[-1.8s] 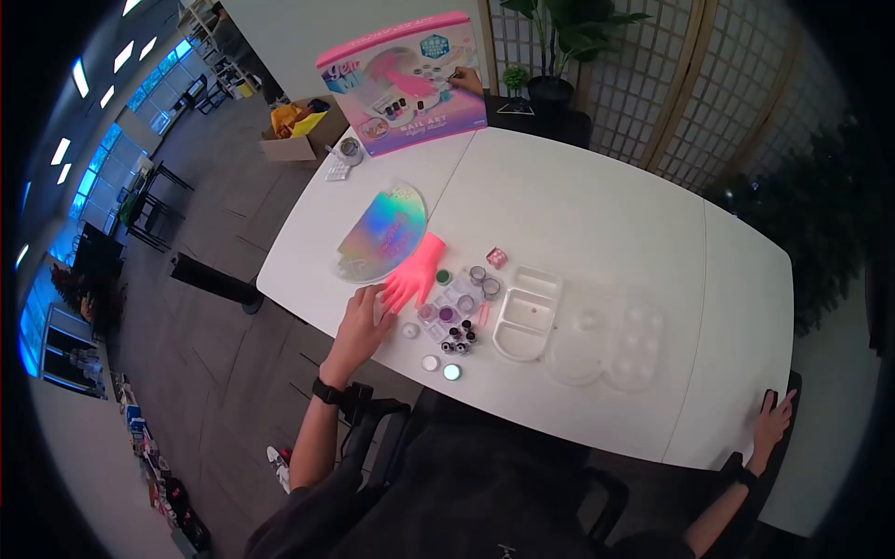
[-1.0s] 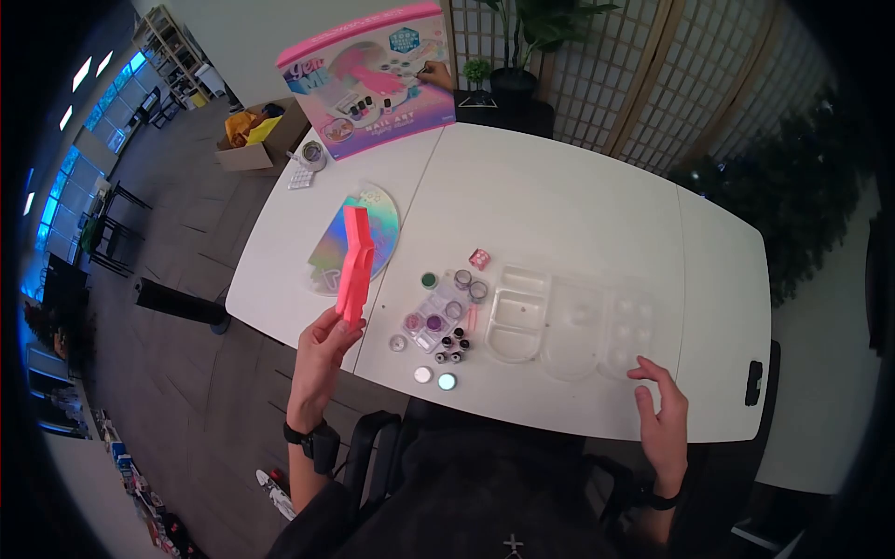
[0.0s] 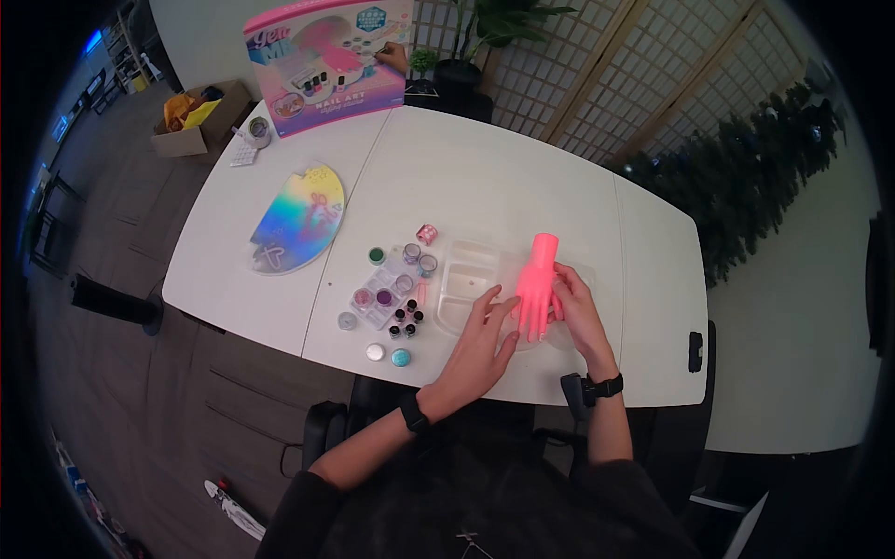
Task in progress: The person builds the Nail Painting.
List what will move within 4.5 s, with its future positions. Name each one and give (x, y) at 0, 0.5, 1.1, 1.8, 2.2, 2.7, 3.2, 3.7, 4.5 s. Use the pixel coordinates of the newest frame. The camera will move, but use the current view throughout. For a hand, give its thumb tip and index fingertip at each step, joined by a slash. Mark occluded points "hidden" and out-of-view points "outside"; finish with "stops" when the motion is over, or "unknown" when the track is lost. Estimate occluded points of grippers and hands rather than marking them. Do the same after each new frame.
holographic semicircular panel: (298, 221) (298, 221) (298, 221) (298, 221) (299, 204) (274, 182) (487, 191) (571, 187) (544, 227)
left hand: (518, 335)/(520, 297) (531, 281)/(525, 265) (528, 280)/(520, 269) (311, 265)/(294, 226) (298, 249)/(290, 225) (224, 195)/(232, 184) (474, 218)/(425, 136) (473, 180)/(476, 140) (476, 219)/(466, 214)
right hand: (554, 274)/(546, 260) (550, 282)/(546, 269) (542, 282)/(545, 275) (575, 298)/(575, 285) (578, 323)/(575, 306) (543, 300)/(539, 278) (537, 276)/(539, 231) (625, 237)/(619, 212) (604, 249)/(602, 245)

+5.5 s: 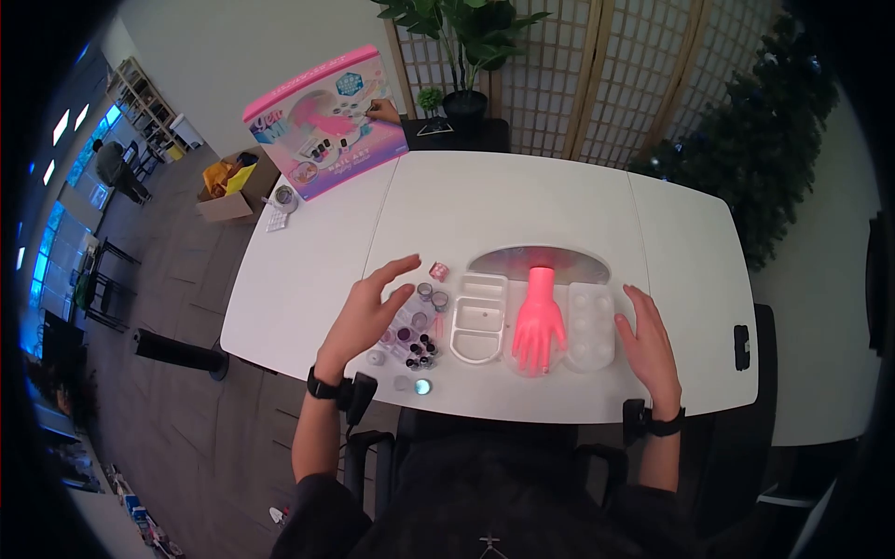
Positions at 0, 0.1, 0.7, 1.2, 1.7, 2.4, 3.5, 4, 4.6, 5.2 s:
thin pink nail sticks: (438, 327) (438, 327) (438, 327) (438, 327) (438, 327) hidden hidden hidden (459, 296) (488, 291)
left hand: (410, 284)/(416, 255) (376, 312)/(385, 293) (368, 358)/(369, 340) (363, 345)/(367, 331) (386, 315)/(396, 303) (439, 329)/(432, 322) (439, 311)/(430, 312) (436, 309)/(423, 310) (442, 301)/(438, 295) (466, 287)/(470, 284)
right hand: (620, 312)/(627, 285) (607, 344)/(612, 317) (586, 369)/(593, 345) (582, 373)/(586, 350) (581, 376)/(584, 351) stops

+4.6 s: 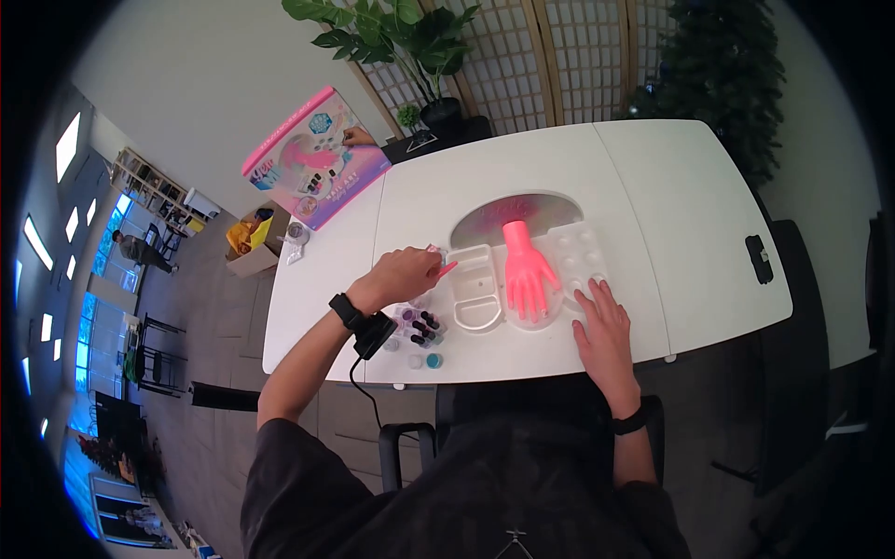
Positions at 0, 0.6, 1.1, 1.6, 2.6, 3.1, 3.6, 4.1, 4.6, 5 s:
thin pink nail sticks: (446, 270) (473, 260) stops
purple glitter pot: (406, 315) (406, 315) (406, 315) (406, 315) (406, 315) (406, 314) (373, 304) hidden hidden hidden
pale silver glitter pot: (412, 299) (412, 299) (412, 299) (412, 299) (412, 299) (409, 297) (372, 288) stops
pink glitter pot: (395, 323) (395, 323) (395, 323) (395, 323) (380, 317) stops
left hand: (431, 276)/(428, 274) (452, 261)/(456, 259) (454, 261)/(465, 259) (381, 288)/(386, 281) (385, 319)/(379, 298) (409, 321)/(407, 293) (377, 304)/(372, 291) (385, 311)/(375, 284) (404, 342)/(413, 278) (392, 335)/(403, 268)
right hand: (578, 321)/(579, 290) (578, 323)/(578, 290) (578, 324)/(578, 291) (580, 312)/(578, 291) (561, 324)/(556, 307) unknown

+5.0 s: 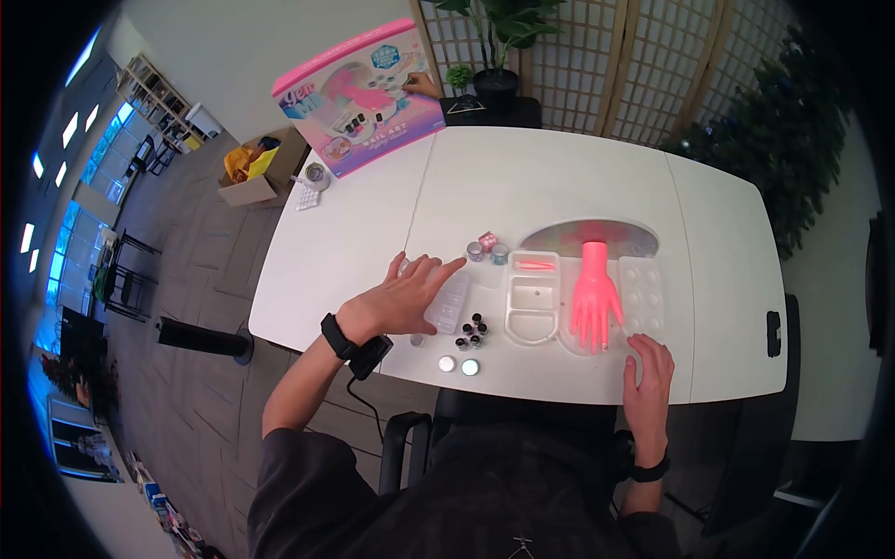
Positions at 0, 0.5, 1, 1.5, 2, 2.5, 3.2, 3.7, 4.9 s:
clear compartment box of nails: (449, 302) (524, 259) (538, 248) stops
small jar of blue decorations: (499, 253) (499, 253) (499, 253) (499, 253) (499, 253) (499, 253) (499, 253) (498, 254) (525, 353)
left hand: (428, 331)/(459, 257) (511, 298)/(538, 227) (507, 242)/(505, 211) (511, 247)/(505, 247) (491, 239)/(492, 236) (457, 259)/(467, 250) (403, 277)/(412, 270) (480, 259)/(491, 243) (522, 374)/(519, 360)
right hand: (632, 357)/(632, 338) (558, 279)/(560, 260) (559, 248)/(559, 241) (556, 248)/(560, 252) (581, 258)/(583, 249) (582, 347)/(581, 332) (588, 357)/(588, 349) (591, 361)/(592, 354) (529, 371)/(531, 357)

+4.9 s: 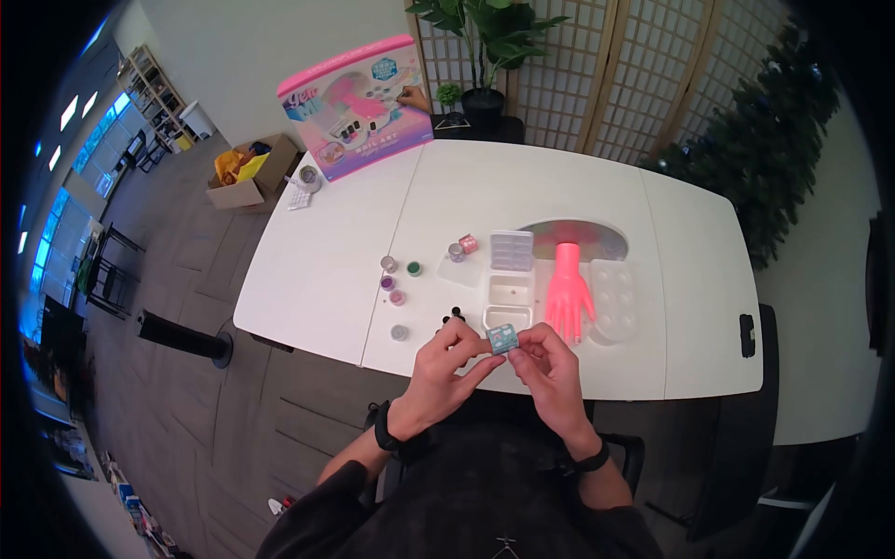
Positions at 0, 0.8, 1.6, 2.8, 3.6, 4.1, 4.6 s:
small jar of blue decorations: (502, 338) (517, 339) (526, 343) (524, 341) (528, 344) (518, 341) (517, 340)
left hand: (499, 355)/(496, 341) (508, 346)/(507, 342) (519, 351)/(514, 344) (513, 350)/(512, 346) (520, 355)/(516, 352) (511, 352)/(509, 349) (501, 340)/(507, 341)
right hand: (506, 351)/(507, 339) (516, 345)/(522, 342) (529, 342)/(533, 347) (524, 348)/(529, 342) (526, 341)/(538, 353) (517, 353)/(526, 349) (516, 350)/(521, 345)

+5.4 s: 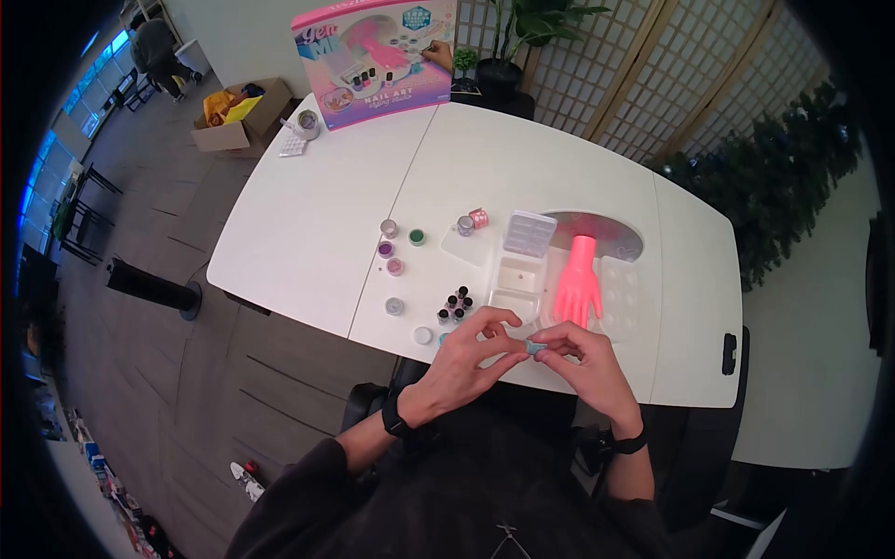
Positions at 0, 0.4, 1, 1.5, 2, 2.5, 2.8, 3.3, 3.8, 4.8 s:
small jar of blue decorations: (537, 347) (518, 283) (505, 279) stops
small jar of pink decorations: (478, 218) (478, 218) (478, 218) (478, 218) (489, 230) (507, 251) (520, 303) (537, 328) (519, 326) (529, 331)
left hand: (520, 355)/(521, 346) (478, 330)/(483, 313) (380, 259)/(385, 250) (420, 212)/(428, 209) (483, 214)/(485, 207) (501, 262)/(507, 227) (509, 314)/(518, 280) (514, 335)/(539, 322) (519, 345)/(510, 318) (517, 344)/(538, 314)
right hand: (539, 352)/(535, 338) (527, 286)/(529, 279) (511, 274)/(513, 274) (526, 269)/(527, 269) (554, 295)/(554, 293) (540, 296)/(540, 278) (532, 322)/(534, 302) (543, 323)/(529, 321) (529, 334)/(525, 326) (530, 342)/(531, 323)

